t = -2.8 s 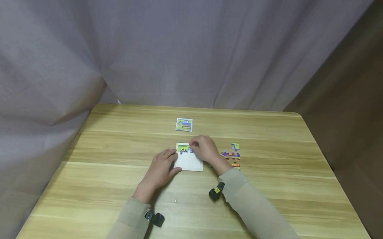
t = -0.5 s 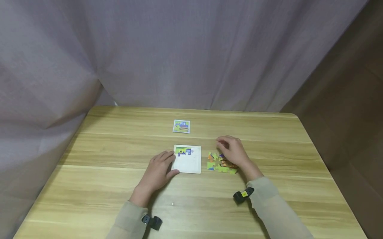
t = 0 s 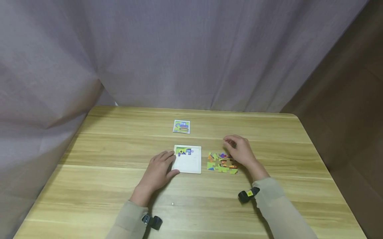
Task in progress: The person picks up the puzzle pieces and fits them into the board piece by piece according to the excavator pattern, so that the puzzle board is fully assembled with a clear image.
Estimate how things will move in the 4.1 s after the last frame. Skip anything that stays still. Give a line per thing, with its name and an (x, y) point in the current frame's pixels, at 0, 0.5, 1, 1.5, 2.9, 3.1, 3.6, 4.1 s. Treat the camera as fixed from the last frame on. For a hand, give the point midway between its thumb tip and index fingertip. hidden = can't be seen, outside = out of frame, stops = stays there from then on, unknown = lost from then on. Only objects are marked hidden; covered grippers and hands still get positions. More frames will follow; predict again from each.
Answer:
green and blue corner puzzle piece: hidden (232, 147) (232, 144) (232, 145) (212, 146) (208, 147) (200, 150) (196, 151)
right hand: (229, 141) (235, 141) (237, 145) (236, 146) (219, 142) (215, 143) (207, 146) (203, 148)

